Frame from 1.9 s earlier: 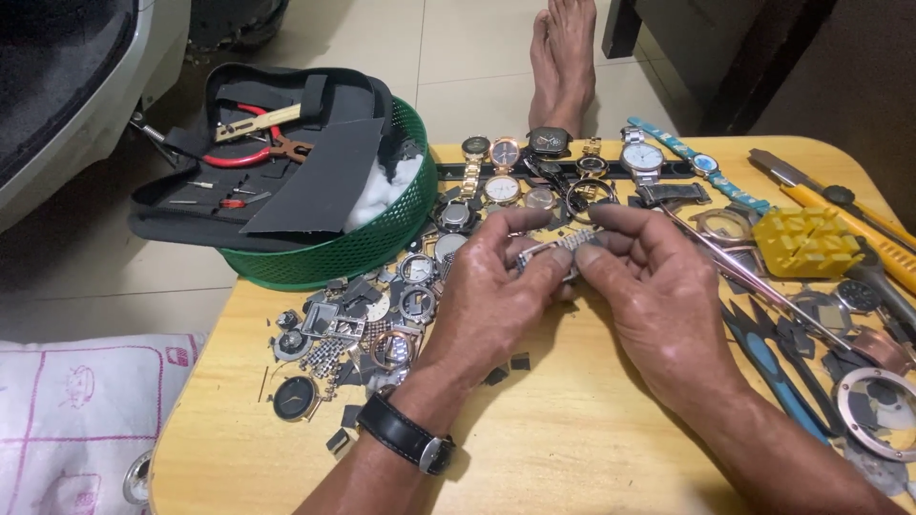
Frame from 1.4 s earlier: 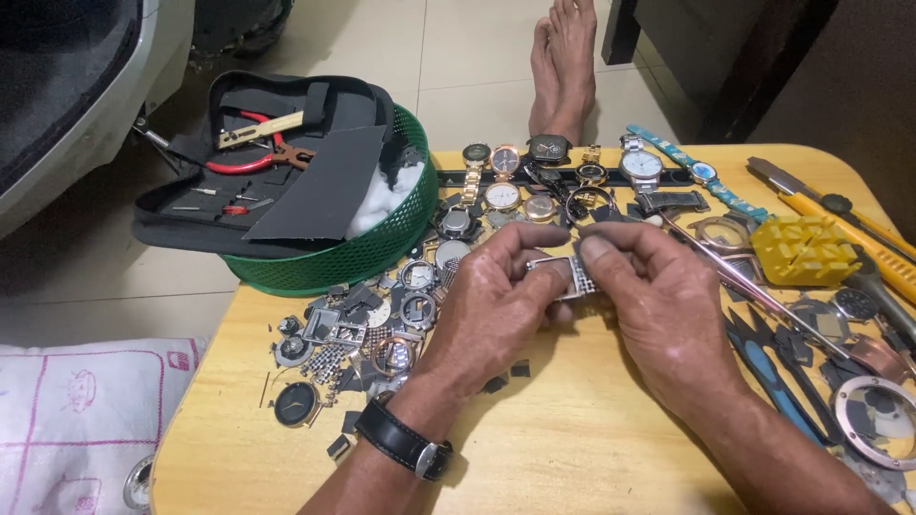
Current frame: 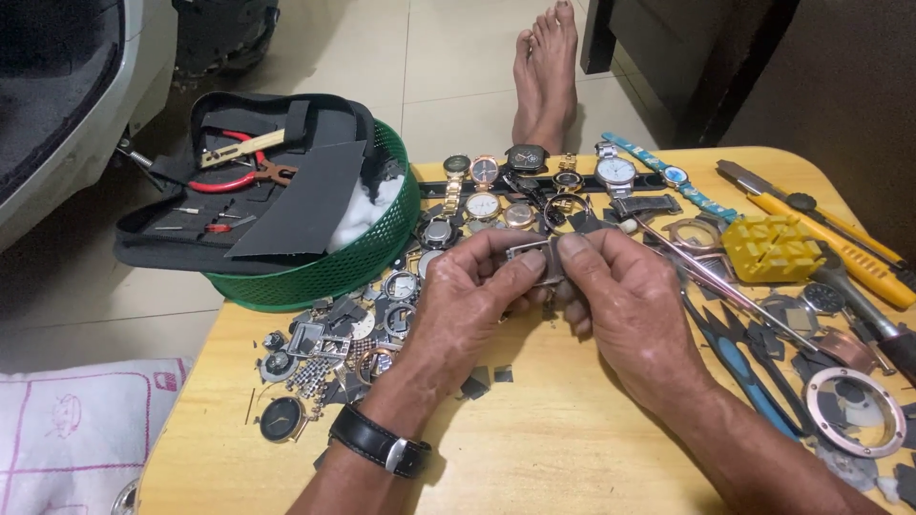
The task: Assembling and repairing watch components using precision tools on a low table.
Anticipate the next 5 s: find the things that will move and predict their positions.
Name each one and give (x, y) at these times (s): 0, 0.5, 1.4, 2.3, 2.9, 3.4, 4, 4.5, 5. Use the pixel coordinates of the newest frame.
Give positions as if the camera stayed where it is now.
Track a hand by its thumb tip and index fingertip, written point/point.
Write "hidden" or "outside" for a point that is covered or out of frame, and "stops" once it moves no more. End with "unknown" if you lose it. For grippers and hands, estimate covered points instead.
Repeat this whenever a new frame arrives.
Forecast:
silver rectangular watch case with link bracelet: (532, 262) (531, 264) (522, 256) (531, 269) (529, 273) (529, 275) (529, 281) (527, 274) (534, 281)
small dark gray sandpaper piece: (554, 262) (559, 262) (559, 247) (559, 272) (552, 283) (555, 277) (553, 282) (554, 290) hidden
left hand: (535, 269)/(537, 245) (535, 271)/(535, 250) (532, 265)/(529, 259) (534, 281)/(534, 237) (519, 265)/(518, 228) (518, 264)/(519, 228) (513, 264)/(517, 227) (524, 275)/(517, 230) (553, 275)/(532, 228)
right hand: (569, 249)/(558, 267) (572, 248)/(562, 275) (580, 236)/(556, 262) (571, 262)/(574, 229) (562, 277)/(559, 235) (561, 262)/(566, 245) (561, 263)/(561, 251) (563, 273)/(565, 237) (568, 257)/(570, 238)

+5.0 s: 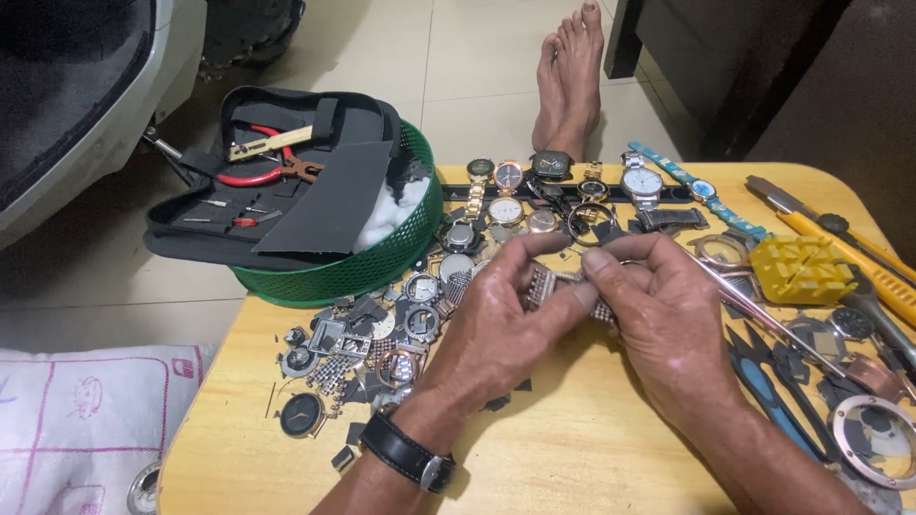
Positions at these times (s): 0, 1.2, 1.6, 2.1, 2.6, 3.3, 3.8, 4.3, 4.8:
silver rectangular watch case with link bracelet: (564, 290) (571, 272) (563, 263) (568, 264) (575, 262) (582, 278) stops
small dark gray sandpaper piece: hidden hidden (579, 306) (584, 284) (597, 294) (604, 275) (601, 275) (611, 258) (613, 256)
left hand: (588, 286)/(564, 237) (557, 281)/(552, 234) (538, 267)/(534, 225) (552, 274)/(545, 232) (565, 282)/(547, 227) (579, 296)/(568, 249) stops
right hand: (600, 267)/(602, 248) (589, 267)/(586, 289) (587, 289)/(576, 266) (599, 272)/(593, 254) (607, 270)/(614, 241) (614, 254)/(614, 253) (609, 272)/(608, 241) (618, 263)/(622, 232) (619, 266)/(624, 237)

